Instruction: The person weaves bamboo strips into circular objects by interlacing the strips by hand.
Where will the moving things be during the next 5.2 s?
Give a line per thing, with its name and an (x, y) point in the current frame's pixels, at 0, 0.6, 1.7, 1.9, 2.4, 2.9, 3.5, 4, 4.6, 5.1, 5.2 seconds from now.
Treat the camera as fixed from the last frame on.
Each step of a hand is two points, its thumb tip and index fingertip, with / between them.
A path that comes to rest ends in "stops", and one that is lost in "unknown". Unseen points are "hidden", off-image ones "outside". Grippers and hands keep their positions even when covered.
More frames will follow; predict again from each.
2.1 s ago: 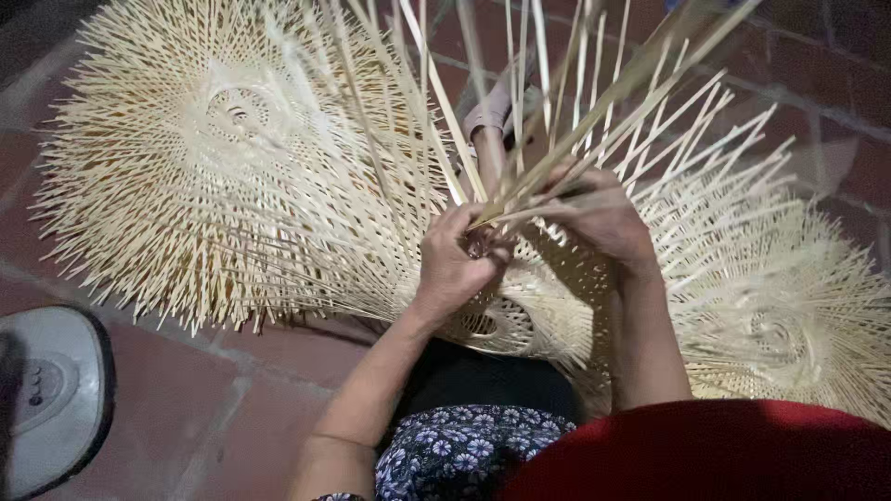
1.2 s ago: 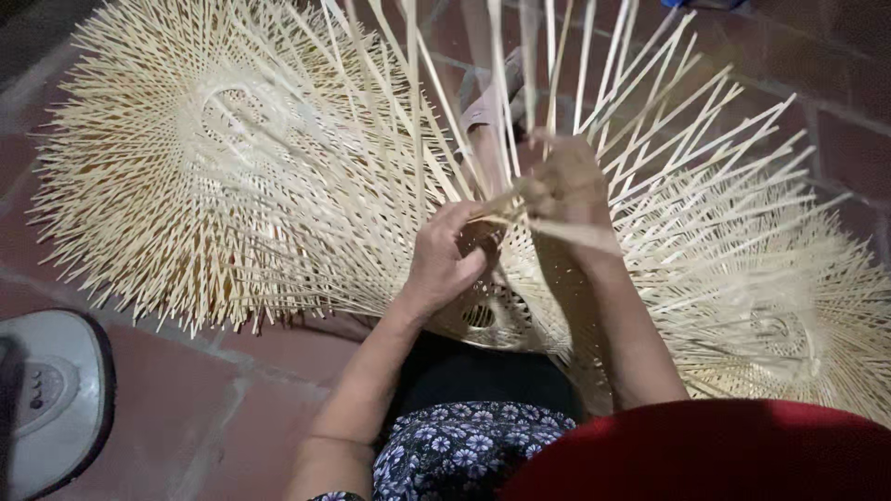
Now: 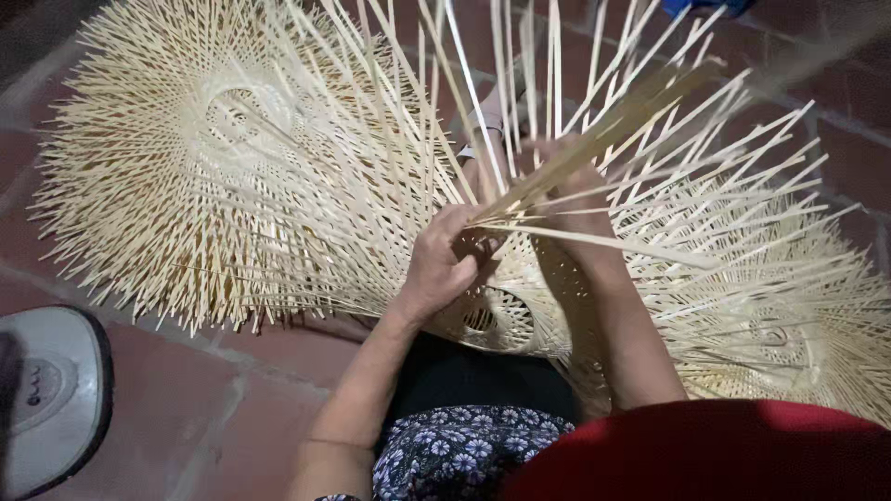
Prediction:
circular bamboo weave with long loose strips: (512, 287) (513, 289) (502, 284) (495, 275) (501, 283) (507, 287) (519, 290) (521, 300) (393, 370) (444, 324) (491, 285)
left hand: (495, 248)/(489, 226) (494, 238)/(489, 233) (471, 220)/(452, 192) (444, 206)/(404, 177) (494, 238)/(465, 216) (496, 241)/(488, 234) (512, 251)/(500, 241) (456, 269)/(459, 244) (322, 367)/(312, 345) (354, 292)/(343, 275) (411, 253)/(408, 234)
right hand: (523, 174)/(534, 133) (512, 182)/(526, 162) (499, 187)/(499, 176) (497, 181)/(494, 173) (502, 185)/(500, 173) (496, 211)/(500, 203) (507, 188)/(508, 163) (480, 202)/(479, 190) (317, 323)/(310, 335) (392, 232)/(368, 225) (451, 188)/(441, 177)

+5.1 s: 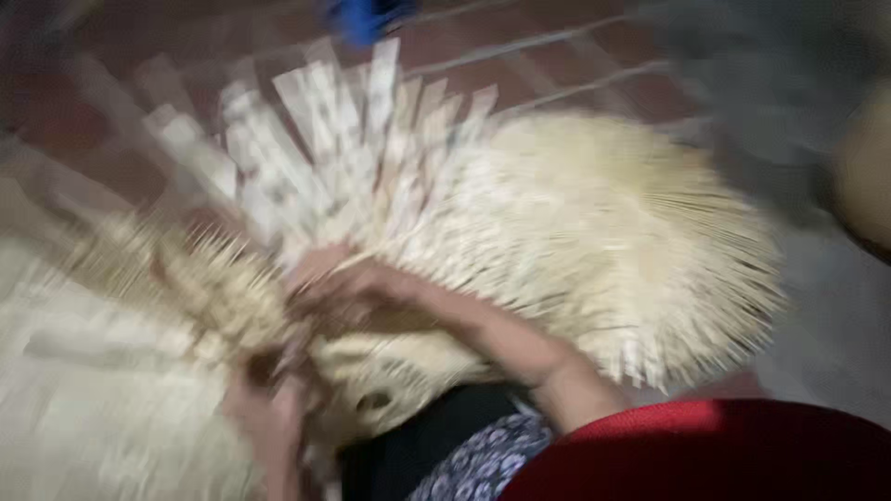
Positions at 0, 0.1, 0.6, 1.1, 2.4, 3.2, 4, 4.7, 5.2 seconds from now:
circular bamboo weave with long loose strips: (390, 367) (421, 318) (444, 304) (438, 310) (432, 297) (426, 305) (442, 307) (445, 308) (438, 302)
left hand: (295, 362)/(280, 349) (334, 310)/(328, 293) (401, 274)/(391, 262) (410, 274)/(400, 261) (363, 266)/(324, 251) (389, 264)/(360, 245) (402, 264)/(397, 262) (405, 281)/(397, 270) (389, 255)/(391, 254)
right hand: (303, 300)/(281, 298) (353, 238)/(341, 230) (383, 209)/(385, 202) (372, 246)/(368, 221) (403, 196)/(393, 190) (382, 188)/(372, 187) (408, 184)/(423, 174) (386, 238)/(399, 221) (455, 230)/(436, 227)

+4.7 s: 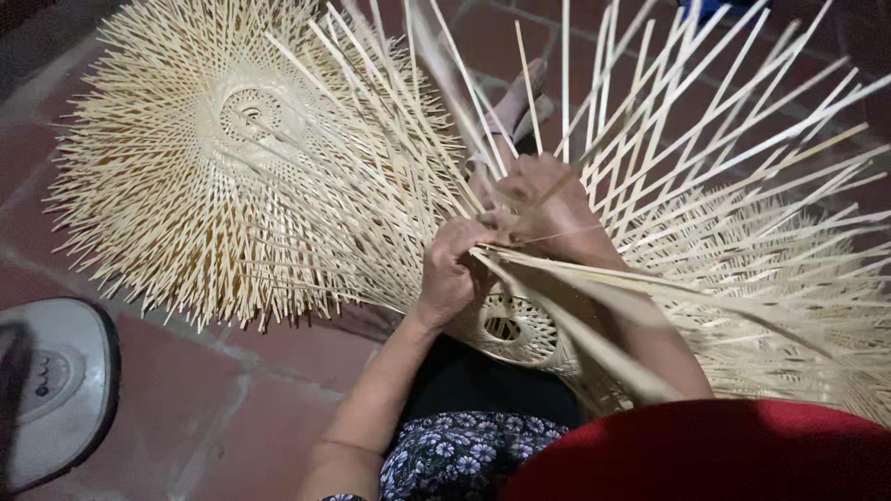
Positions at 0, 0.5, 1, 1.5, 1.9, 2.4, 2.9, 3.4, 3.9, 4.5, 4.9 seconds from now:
circular bamboo weave with long loose strips: (532, 298) (530, 289) (529, 288) (526, 287) (529, 295) (530, 287) (521, 279) (523, 291) stops
left hand: (508, 259)/(499, 245) (496, 229)/(494, 229) (487, 235)/(491, 230) (492, 238)/(487, 235) (510, 254)/(503, 237) (510, 235)/(502, 222) (455, 232)/(435, 218) (504, 242)/(482, 229) (496, 248)/(489, 238) (492, 244)/(489, 228) (496, 250)/(491, 237)
right hand: (492, 212)/(509, 199) (577, 224)/(551, 216) (535, 186)/(521, 171) (506, 184)/(509, 173) (482, 220)/(484, 207) (523, 183)/(522, 149) (515, 174)/(507, 167) (508, 174)/(507, 177) (494, 210)/(506, 207) (519, 169)/(506, 174) (462, 213)/(469, 192)

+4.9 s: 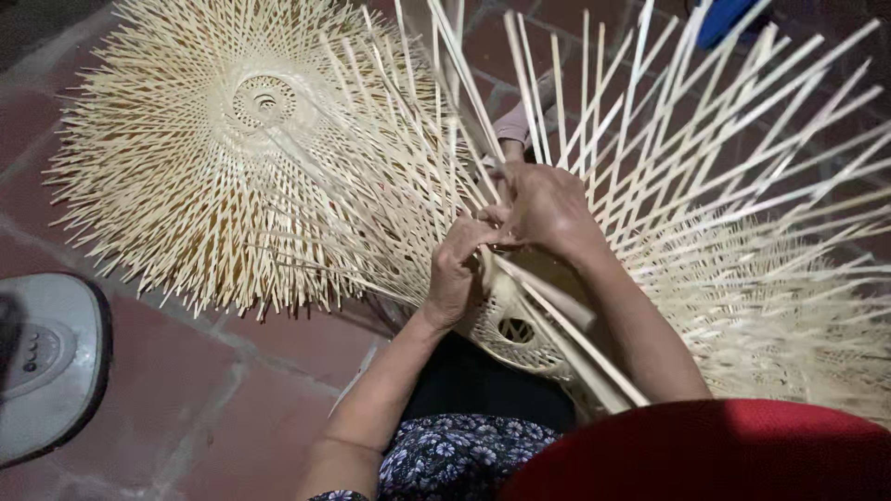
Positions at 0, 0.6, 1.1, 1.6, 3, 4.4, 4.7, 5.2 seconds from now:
circular bamboo weave with long loose strips: (540, 298) (541, 291) (559, 238) (684, 65) (550, 269) (553, 277) stops
left hand: (515, 253)/(511, 240) (499, 239)/(496, 224) (511, 151)/(496, 135) unknown
right hand: (483, 215)/(491, 194) (522, 187)/(514, 178) (605, 114)/(599, 99) (798, 63)/(794, 57) (594, 173)/(591, 161) (644, 228)/(619, 207) (585, 174)/(604, 152) (559, 204)/(566, 179)

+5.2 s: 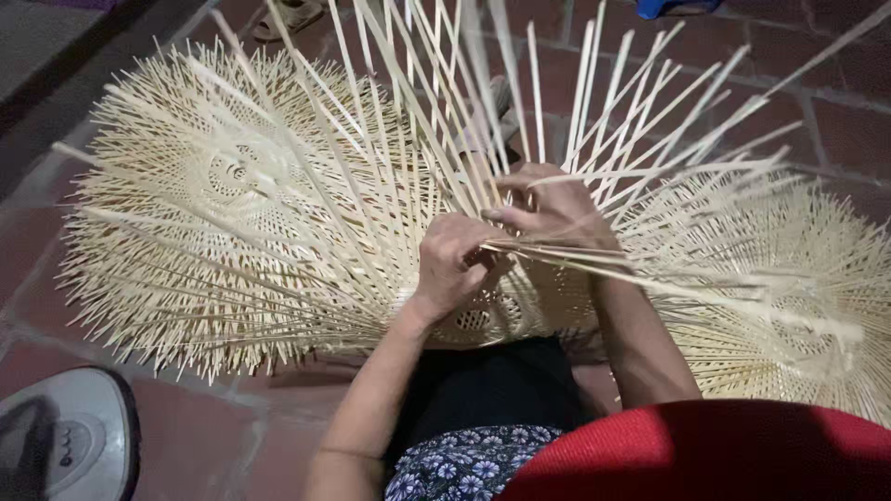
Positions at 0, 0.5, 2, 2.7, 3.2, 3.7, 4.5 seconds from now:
left hand: (496, 244)/(502, 238) (488, 239)/(483, 237) (491, 249)/(491, 240) (479, 231)/(467, 229) (461, 239)/(406, 198) (485, 240)/(449, 206) (470, 239)/(476, 229)
right hand: (496, 215)/(498, 190) (524, 183)/(524, 165) (498, 184)/(502, 173) (536, 210)/(520, 209) (509, 189)/(502, 183) (506, 187)/(499, 182) (527, 224)/(511, 211)

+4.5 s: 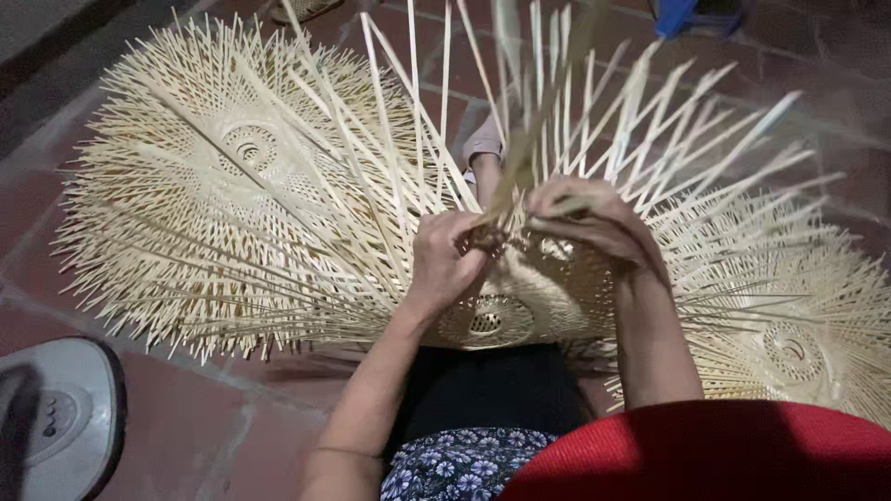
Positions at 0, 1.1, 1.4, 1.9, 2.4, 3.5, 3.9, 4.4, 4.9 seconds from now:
circular bamboo weave with long loose strips: (512, 289) (519, 288) (519, 293) (527, 292) (523, 290) (527, 291) (518, 289) (531, 292) (534, 295)
left hand: (489, 238)/(496, 228) (520, 255)/(513, 236) (526, 255)/(520, 240) (514, 256)/(510, 240) (518, 246)/(515, 233) (511, 244)/(502, 218) (479, 229)/(464, 223) (528, 257)/(505, 233) (521, 241)/(516, 241)
right hand: (550, 228)/(534, 214) (534, 196)/(537, 196) (518, 212)/(520, 210) (542, 199)/(544, 180) (529, 199)/(533, 195) (529, 204)/(528, 169) (543, 189)/(528, 176) (536, 176)/(536, 174) (516, 221)/(519, 199)

